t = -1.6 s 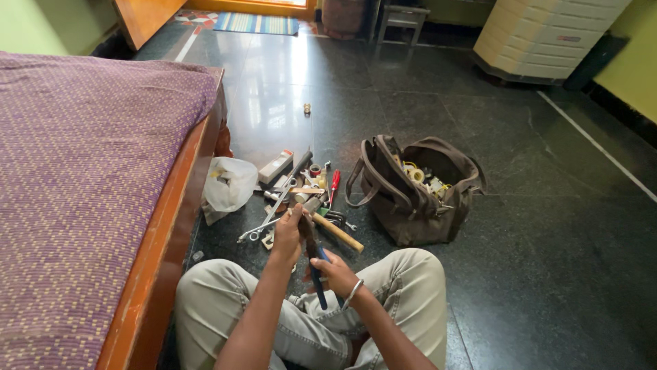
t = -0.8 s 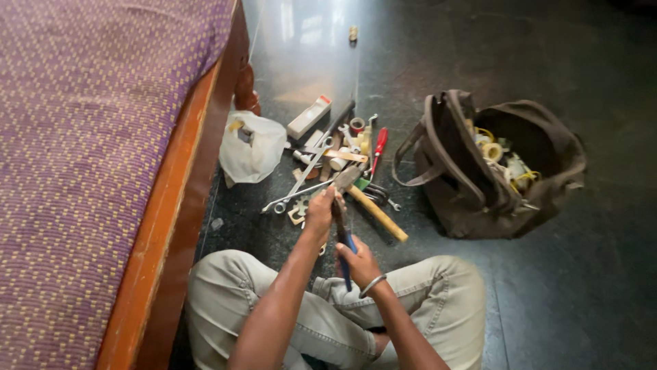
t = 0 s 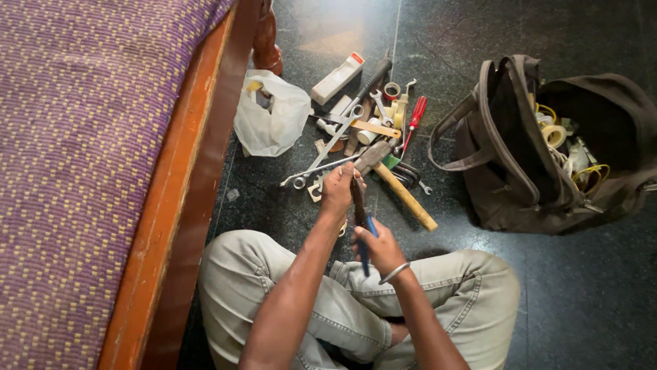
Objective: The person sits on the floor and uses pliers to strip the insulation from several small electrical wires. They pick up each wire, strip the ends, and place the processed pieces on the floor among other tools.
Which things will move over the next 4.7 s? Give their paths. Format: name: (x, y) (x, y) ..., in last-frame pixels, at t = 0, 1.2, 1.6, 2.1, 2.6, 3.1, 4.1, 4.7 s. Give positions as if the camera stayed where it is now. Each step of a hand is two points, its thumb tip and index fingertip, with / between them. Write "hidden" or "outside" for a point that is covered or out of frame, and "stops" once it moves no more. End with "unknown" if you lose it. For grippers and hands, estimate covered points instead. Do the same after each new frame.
blue-handled pliers: (362, 218) (373, 230) (397, 228) (381, 232) (379, 231) (372, 214) (396, 203) (392, 205)
small steel nail: hidden (357, 192) (393, 188) (376, 188) (376, 188) (357, 177) hidden (355, 203)
left hand: (349, 163)/(356, 176) (311, 148)/(316, 156) (331, 152)/(340, 156) (331, 167)/(339, 172) (315, 200)/(314, 199) (334, 174)/(331, 177) (345, 199)/(343, 197) (347, 192)/(346, 180)
right hand: (357, 230)/(353, 227) (368, 245)/(372, 237) (394, 242)/(385, 235) (378, 241)/(371, 235) (374, 250)/(371, 234) (375, 233)/(376, 208) (388, 221)/(386, 206) (385, 222)/(383, 209)

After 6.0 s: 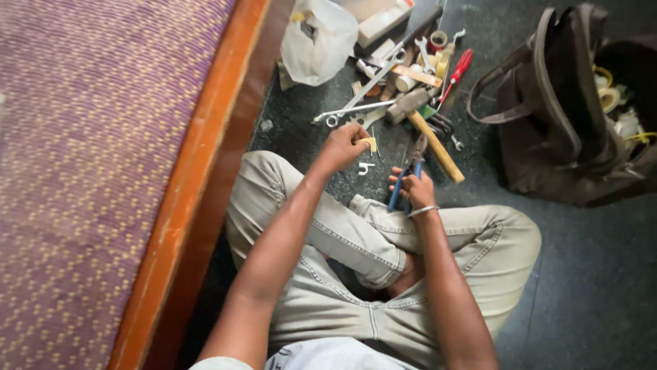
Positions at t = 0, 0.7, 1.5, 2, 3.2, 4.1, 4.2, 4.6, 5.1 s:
blue-handled pliers: (413, 168) (405, 176) (407, 167) (406, 165) (397, 162) (395, 163) stops
cream plastic pipe clip: (369, 144) (371, 141) (379, 104) (390, 120) (378, 104) (394, 108) (395, 108) (400, 110) (406, 110)
small steel nail: hidden hidden (394, 107) (399, 130) (385, 118) hidden hidden hidden hidden
left hand: (367, 144)/(365, 140) (369, 139)/(367, 136) (386, 109)/(385, 99) (396, 127)/(390, 117) (382, 104)/(375, 98) (394, 114)/(394, 115) (395, 114)/(396, 114) (401, 119)/(400, 118) (408, 117)/(415, 111)
right hand: (406, 179)/(403, 168) (390, 201)/(388, 174) (399, 191)/(397, 167) (396, 181)/(394, 158) (397, 188)/(393, 161) (392, 186)/(397, 153) (393, 186)/(396, 153) (396, 184)/(397, 153) (387, 185)/(381, 172)

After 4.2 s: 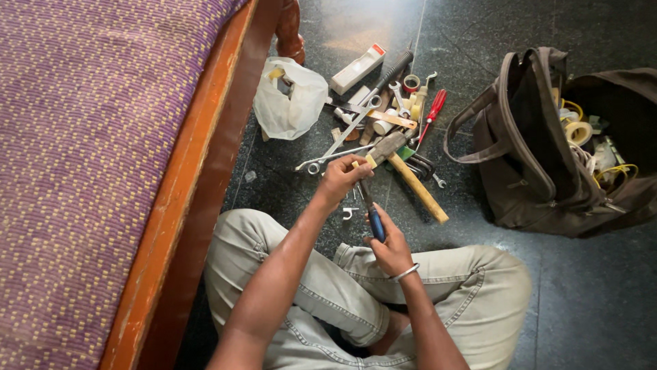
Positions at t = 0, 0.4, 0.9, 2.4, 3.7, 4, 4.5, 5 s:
left hand: (368, 166)/(370, 165) (373, 172)/(373, 170) (378, 172)/(387, 164) (373, 168)/(376, 156) (364, 164)/(369, 160) (366, 167)/(370, 161) (370, 171)/(373, 166) (369, 172)/(372, 167)
right hand: (373, 240)/(374, 205) (376, 237)/(375, 205) (366, 240)/(359, 226) stops

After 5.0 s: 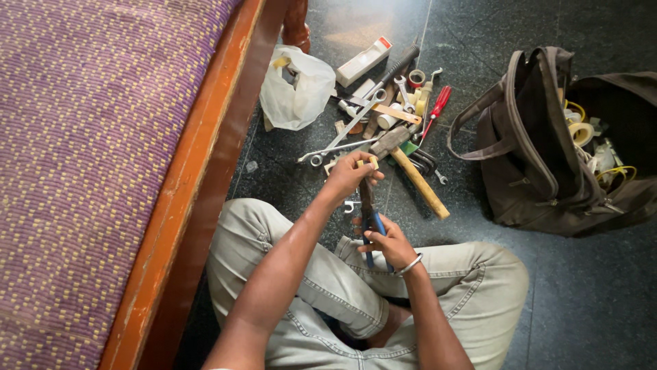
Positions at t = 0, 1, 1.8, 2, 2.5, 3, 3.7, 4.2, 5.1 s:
blue-handled pliers: (370, 219) (374, 217) (373, 216) (373, 216) (366, 220) (366, 210) (364, 213) (376, 215) (387, 214)
cream plastic pipe clip: (370, 162) (377, 164) (375, 167) (377, 168) (358, 164) (350, 161) (348, 161) (345, 151) hidden
small steel nail: hidden hidden hidden hidden hidden hidden hidden (363, 174) (387, 170)
left hand: (374, 165)/(376, 160) (374, 163)/(380, 177) (371, 159)/(379, 174) (375, 161)/(381, 179) (372, 161)/(377, 173) (365, 153)/(369, 164) (361, 156)/(364, 170) (347, 137)/(354, 151) (345, 180)/(341, 174)
right hand: (367, 233)/(360, 217) (370, 224)/(366, 219) (371, 224)/(364, 220) (371, 225)/(364, 221) (363, 227)/(358, 223) (364, 222)/(372, 208) (358, 225)/(363, 213) (368, 228)/(370, 221) (382, 220)/(378, 216)

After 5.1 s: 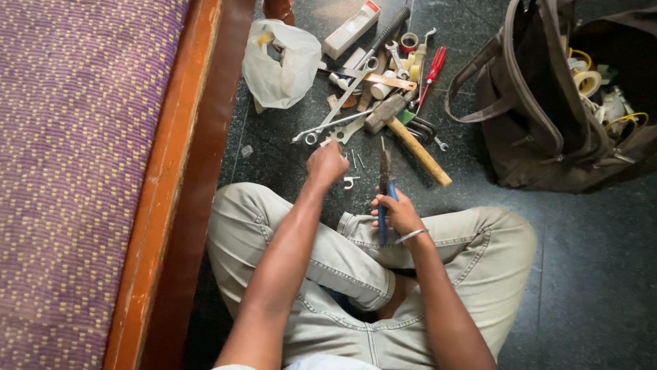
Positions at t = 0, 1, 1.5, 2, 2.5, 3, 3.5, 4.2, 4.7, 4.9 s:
blue-handled pliers: (386, 189) (372, 193) (369, 193) (371, 192) (373, 188) (389, 188) (397, 182) (390, 170) stops
small steel nail: (383, 144) (362, 150) (360, 149) (361, 150) (366, 149) hidden hidden hidden (358, 160) (358, 160)
left hand: (341, 158)/(337, 152) (355, 146)/(352, 147) (363, 149)/(359, 154) (362, 149)/(357, 154) (364, 144)/(360, 148) (364, 144)/(359, 144) (367, 158)/(364, 156) (373, 159)/(370, 156) (357, 138)/(351, 140) (360, 141)/(354, 142)
right hand: (380, 196)/(377, 191) (368, 211)/(364, 200) (368, 216)/(362, 194) (372, 216)/(364, 188) (374, 211)/(366, 188) (385, 207)/(380, 189) (389, 198)/(387, 183) (390, 193)/(400, 163) (386, 196)/(402, 163) (382, 190)/(401, 163)

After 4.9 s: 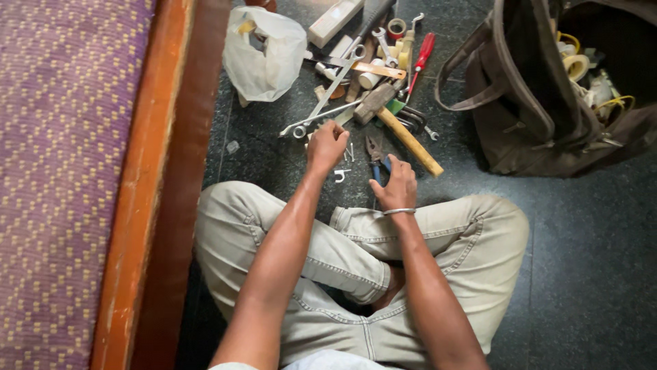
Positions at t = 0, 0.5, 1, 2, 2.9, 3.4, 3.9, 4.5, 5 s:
hex key set in green holder: (406, 114) (406, 114) (398, 114) (573, 53) (583, 53) stops
left hand: (347, 133)/(341, 134) (363, 144)/(355, 141) (367, 151)/(360, 145) (365, 152)/(359, 147) (348, 142)/(351, 134) (346, 144)/(344, 131) (325, 105)/(327, 105) (302, 93)/(303, 90) (318, 108)/(310, 106)
right hand: (371, 182)/(390, 155) (415, 129)/(421, 125) (398, 122)/(406, 126) (579, 68)/(567, 75) (505, 115)/(518, 107) (395, 166)/(407, 154) (412, 158)/(413, 154) (433, 151)/(420, 150) (441, 151)/(429, 150)

